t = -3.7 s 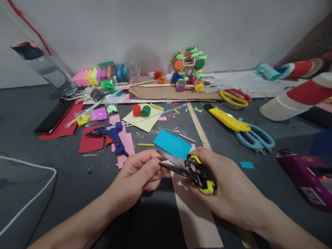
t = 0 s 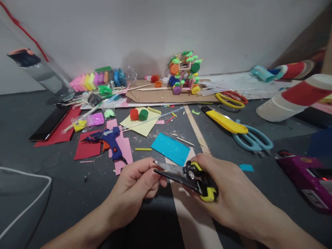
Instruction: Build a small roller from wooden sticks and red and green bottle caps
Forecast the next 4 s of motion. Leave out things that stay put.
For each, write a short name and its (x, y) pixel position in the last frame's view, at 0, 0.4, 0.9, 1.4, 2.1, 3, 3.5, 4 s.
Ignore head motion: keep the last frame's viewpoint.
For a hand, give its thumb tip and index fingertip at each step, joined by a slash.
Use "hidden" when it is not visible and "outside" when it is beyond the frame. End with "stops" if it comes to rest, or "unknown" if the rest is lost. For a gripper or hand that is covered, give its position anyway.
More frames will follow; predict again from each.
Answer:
bunch of short wooden sticks: (158, 172) (159, 171) (159, 174) (158, 172) (158, 171) (150, 170) stops
left hand: (159, 167)/(164, 186) (159, 166)/(166, 185) (163, 169)/(163, 190) (161, 168)/(162, 185) (160, 166)/(162, 180) (162, 168)/(160, 173) (161, 169)/(159, 175) (161, 169)/(162, 173)

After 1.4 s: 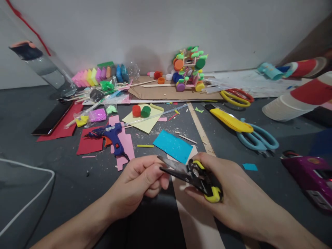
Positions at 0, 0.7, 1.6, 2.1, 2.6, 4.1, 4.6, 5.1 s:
black and yellow snips: (199, 178) (198, 176) (198, 177) (199, 176) (198, 176) (201, 173) (199, 179) (202, 170)
bunch of short wooden sticks: (161, 169) (161, 167) (153, 166) (154, 166) (153, 165) (163, 170) (162, 170) (162, 164)
left hand: (165, 164)/(165, 182) (164, 162)/(165, 176) (166, 165)/(164, 169) (165, 166)/(163, 171) (164, 165)/(165, 169) (163, 163)/(167, 183) (166, 164)/(169, 181) (163, 162)/(167, 168)
right hand: (184, 180)/(196, 177) (187, 178)/(197, 178) (185, 178)/(198, 179) (188, 177)/(203, 180) (184, 176)/(197, 177) (187, 175)/(198, 176) (188, 181)/(196, 181) (185, 176)/(197, 172)

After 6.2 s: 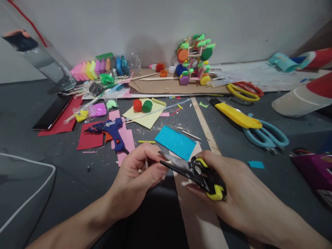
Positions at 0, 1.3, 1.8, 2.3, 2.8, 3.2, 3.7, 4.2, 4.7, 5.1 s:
black and yellow snips: (202, 175) (203, 172) (200, 174) (201, 173) (200, 174) (200, 174) (201, 174) (201, 174) (208, 168) (204, 174)
bunch of short wooden sticks: (150, 165) (149, 165) (148, 167) (149, 166) (149, 166) (149, 166) (149, 167) (148, 167) (161, 164) (162, 165)
left hand: (168, 162)/(163, 165) (168, 159)/(165, 163) (169, 163)/(165, 164) (170, 161)/(163, 170) (168, 159)/(164, 165) (170, 160)/(167, 165) (167, 162)/(167, 171) (166, 161)/(167, 167) (165, 161)/(168, 165) (166, 160)/(174, 175)
right hand: (187, 178)/(201, 177) (187, 175)/(200, 173) (187, 178)/(200, 177) (189, 176)/(203, 178) (187, 177)/(200, 177) (187, 177)/(200, 178) (188, 175)/(202, 177) (187, 177)/(201, 177) (190, 171)/(201, 172) (190, 175)/(201, 175)

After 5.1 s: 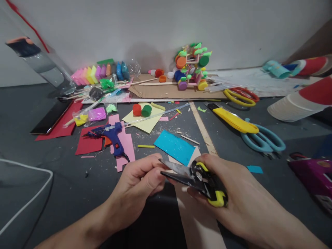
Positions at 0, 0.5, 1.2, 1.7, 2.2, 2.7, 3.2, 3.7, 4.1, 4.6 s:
black and yellow snips: (203, 180) (207, 177) (205, 181) (209, 159) (210, 161) (202, 176) (200, 179) (200, 181) (205, 175) (201, 178)
bunch of short wooden sticks: (161, 171) (164, 170) (163, 174) (167, 171) (154, 174) (153, 170) (156, 178) stops
left hand: (165, 166)/(174, 181) (163, 163)/(165, 193) (167, 164)/(159, 191) (167, 166)/(172, 181) (161, 153)/(158, 168) (169, 165)/(163, 164) (174, 172)/(164, 178) (176, 175)/(163, 183) (171, 167)/(168, 172) (171, 168)/(160, 179)
right hand: (189, 181)/(200, 180) (189, 180)/(201, 181) (200, 184)/(209, 186) (195, 165)/(204, 161) (192, 168)/(199, 157) (188, 179)/(195, 168) (189, 180)/(196, 173) (193, 180)/(199, 178) (189, 177)/(197, 173) (190, 181)/(200, 176)

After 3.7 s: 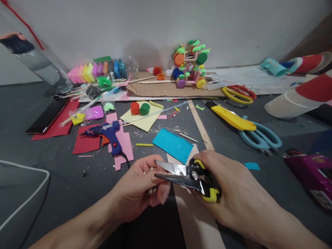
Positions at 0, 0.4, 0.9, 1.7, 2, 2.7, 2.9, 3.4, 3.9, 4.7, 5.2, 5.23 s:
black and yellow snips: (198, 178) (203, 172) (199, 176) (199, 175) (200, 176) (201, 175) (201, 175) (201, 176) (206, 173) (205, 171) (201, 176) (201, 176)
bunch of short wooden sticks: (155, 176) (152, 173) (153, 175) (151, 172) (152, 171) (152, 171) (152, 171) (153, 171) (157, 170) stops
left hand: (174, 173)/(161, 181) (168, 164)/(166, 170) (168, 166)/(158, 177) (168, 162)/(163, 165) (172, 163)/(160, 167) (162, 160)/(162, 167) (161, 160)/(161, 168) (163, 159)/(160, 169) (161, 158)/(161, 173) (161, 156)/(163, 171) (162, 159)/(161, 170) (163, 159)/(161, 170)
right hand: (191, 178)/(197, 175) (187, 175)/(195, 170) (188, 178)/(197, 174) (185, 177)/(199, 176) (186, 176)/(199, 175) (185, 176)/(199, 174) (184, 177)/(200, 176) (184, 179)/(201, 178) (187, 175)/(201, 177) (186, 172)/(199, 173) (185, 178)/(201, 178) (184, 178)/(201, 178)

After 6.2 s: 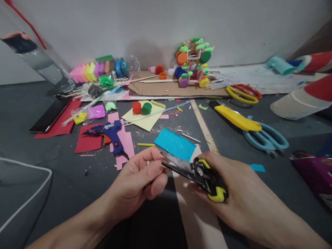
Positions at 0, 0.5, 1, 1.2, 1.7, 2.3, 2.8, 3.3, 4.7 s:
black and yellow snips: (204, 176) (213, 167) (214, 144) (212, 149) (216, 150) (216, 150) (216, 150) (215, 154) (200, 171)
bunch of short wooden sticks: (157, 167) (162, 168) (155, 178) (150, 175) (149, 172) (162, 159) (161, 163) (165, 171) (161, 164)
left hand: (165, 159)/(164, 167) (164, 158)/(169, 172) (163, 154)/(166, 172) (158, 150)/(163, 165) (155, 151)/(153, 163) (168, 156)/(166, 162) (170, 160)/(173, 169) (173, 166)/(172, 176) (158, 160)/(172, 176)
right hand: (188, 177)/(203, 178) (196, 171)/(207, 169) (203, 148)/(218, 143) (208, 145)/(209, 143) (156, 173)/(157, 181) (162, 161)/(172, 179) (224, 165)/(226, 145) (220, 169)/(208, 142) (202, 178)/(196, 159)

